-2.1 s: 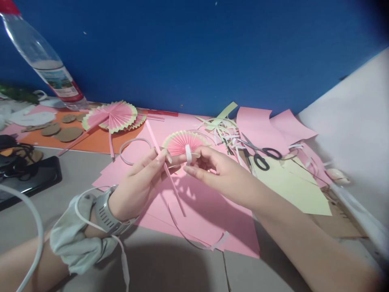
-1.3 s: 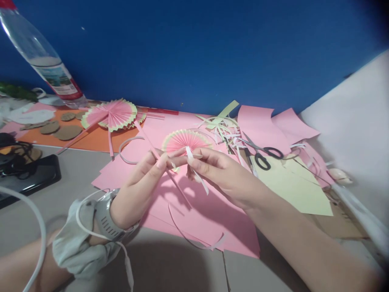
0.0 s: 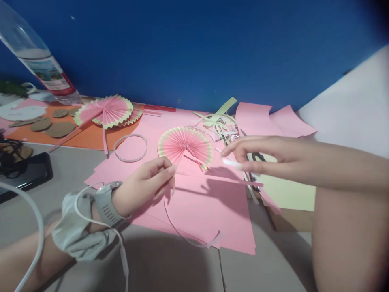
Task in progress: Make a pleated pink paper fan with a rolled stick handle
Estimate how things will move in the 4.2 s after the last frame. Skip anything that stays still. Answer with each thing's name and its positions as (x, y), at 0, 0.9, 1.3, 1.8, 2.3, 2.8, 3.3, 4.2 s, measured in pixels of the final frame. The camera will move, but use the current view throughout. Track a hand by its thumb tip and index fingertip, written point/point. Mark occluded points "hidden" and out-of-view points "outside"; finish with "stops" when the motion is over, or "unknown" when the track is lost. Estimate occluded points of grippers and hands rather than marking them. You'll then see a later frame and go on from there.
narrow pink paper stick: (216, 178) (184, 185) (188, 185) (187, 186) hidden hidden hidden hidden
white double-sided tape strip: hidden (188, 185) (187, 188) (184, 189) (187, 190) (186, 191) (191, 192) (192, 191)
left hand: (179, 166)/(171, 179) (181, 184)/(180, 198) (180, 189)/(188, 187) (184, 191)/(187, 189) (185, 190)/(185, 192) (186, 193)/(186, 194) (187, 194)/(188, 193) (181, 183)/(188, 184)

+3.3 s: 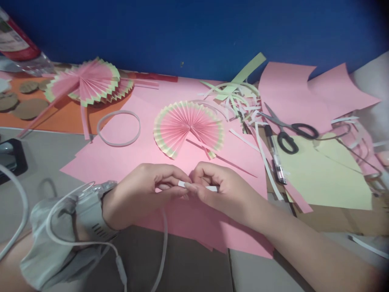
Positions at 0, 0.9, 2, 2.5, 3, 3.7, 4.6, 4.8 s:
left hand: (190, 190)/(191, 187) (182, 178)/(192, 177) (178, 172)/(185, 169) (178, 173)/(185, 168) (179, 184)/(186, 171) (183, 176)/(187, 167) (177, 171)/(186, 167) (177, 172)/(186, 167)
right hand: (190, 186)/(202, 191) (187, 190)/(201, 193) (192, 194)/(199, 195) (186, 191)/(199, 195) (187, 190)/(199, 195) (189, 188)/(197, 195) (193, 191)/(197, 195) (192, 191)/(196, 195)

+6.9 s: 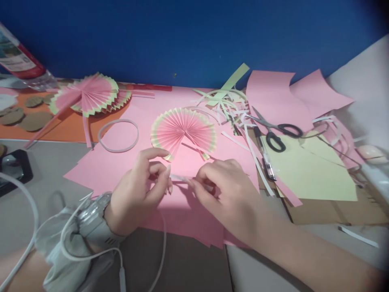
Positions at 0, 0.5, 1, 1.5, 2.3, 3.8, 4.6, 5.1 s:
white double-sided tape strip: (181, 178) (178, 177) (178, 177) (181, 182) (180, 181) (180, 181) (178, 176) (174, 170)
left hand: (169, 171)/(168, 155) (170, 171)/(167, 152) (171, 168)/(168, 151) (174, 171)/(178, 158) (174, 172)/(177, 159) (180, 176)/(180, 160) (175, 171)/(173, 156) (167, 162)/(161, 149)
right hand: (190, 179)/(204, 191) (187, 176)/(200, 187) (186, 177)/(197, 186) (189, 180)/(196, 189) (185, 178)/(198, 188) (187, 183)/(197, 192) (188, 174)/(200, 182) (187, 175)/(193, 181)

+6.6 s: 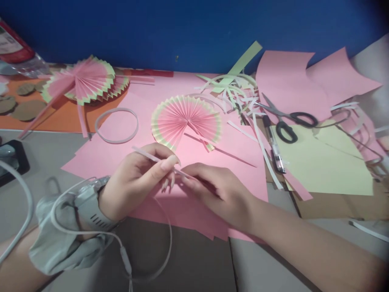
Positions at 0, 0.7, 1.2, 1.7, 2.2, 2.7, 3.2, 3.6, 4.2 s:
left hand: (178, 157)/(177, 170) (179, 156)/(175, 183) (184, 160)/(180, 185) (180, 167)/(174, 183) (183, 159)/(177, 184) (180, 157)/(173, 182) (183, 160)/(172, 188) (187, 157)/(176, 191) (181, 156)/(172, 185)
right hand: (185, 181)/(177, 183) (186, 173)/(185, 178) (186, 171)/(191, 181) (181, 176)/(184, 181) (185, 170)/(192, 186) (187, 166)/(189, 186) (184, 171)/(195, 188) (183, 173)/(189, 193) (180, 184)/(189, 186)

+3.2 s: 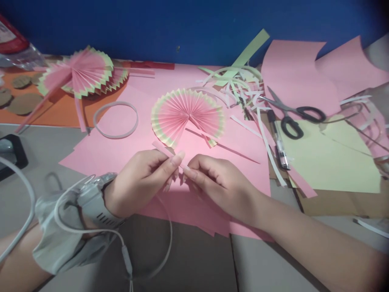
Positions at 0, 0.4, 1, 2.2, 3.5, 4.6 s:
narrow pink paper stick: (184, 169) (184, 168) (186, 171) (186, 167) (191, 165) (191, 185)
white double-sided tape strip: hidden hidden hidden hidden (166, 152) (185, 152)
left hand: (184, 155)/(172, 184) (188, 152)/(177, 187) (182, 151)/(173, 181) (177, 148)/(171, 182) (161, 139)/(162, 148) (182, 183)/(184, 188)
right hand: (185, 167)/(196, 184) (184, 169)/(190, 189) (181, 180)/(190, 182) (184, 176)/(190, 183) (190, 164)/(188, 168) (196, 193)/(198, 193)

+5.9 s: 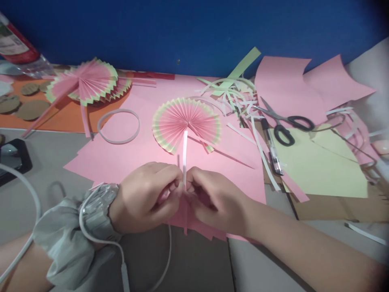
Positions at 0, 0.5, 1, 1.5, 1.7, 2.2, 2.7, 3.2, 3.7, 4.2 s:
narrow pink paper stick: (185, 185) (185, 185) (186, 183) (187, 185) (187, 184) (191, 193) (192, 195) (185, 189) (178, 182) (181, 180)
white double-sided tape strip: (185, 157) (184, 156) (185, 153) (183, 153) (180, 151) (96, 106) (104, 120) stops
left hand: (177, 188)/(178, 194) (176, 188)/(178, 193) (180, 181)/(178, 191) (178, 181)/(177, 190) (173, 172)/(171, 183) (106, 109)/(103, 117) (131, 120)/(149, 134) (168, 173)/(182, 171) (186, 189)/(189, 186) (183, 180)/(194, 184)
right hand: (193, 201)/(193, 197) (193, 201)/(194, 197) (193, 197)/(194, 193) (193, 197)/(195, 193) (195, 196)/(194, 194) (192, 195)/(200, 194) (194, 195)/(201, 196) (191, 194)/(194, 199) (184, 189)/(190, 192) (193, 182)/(195, 191)

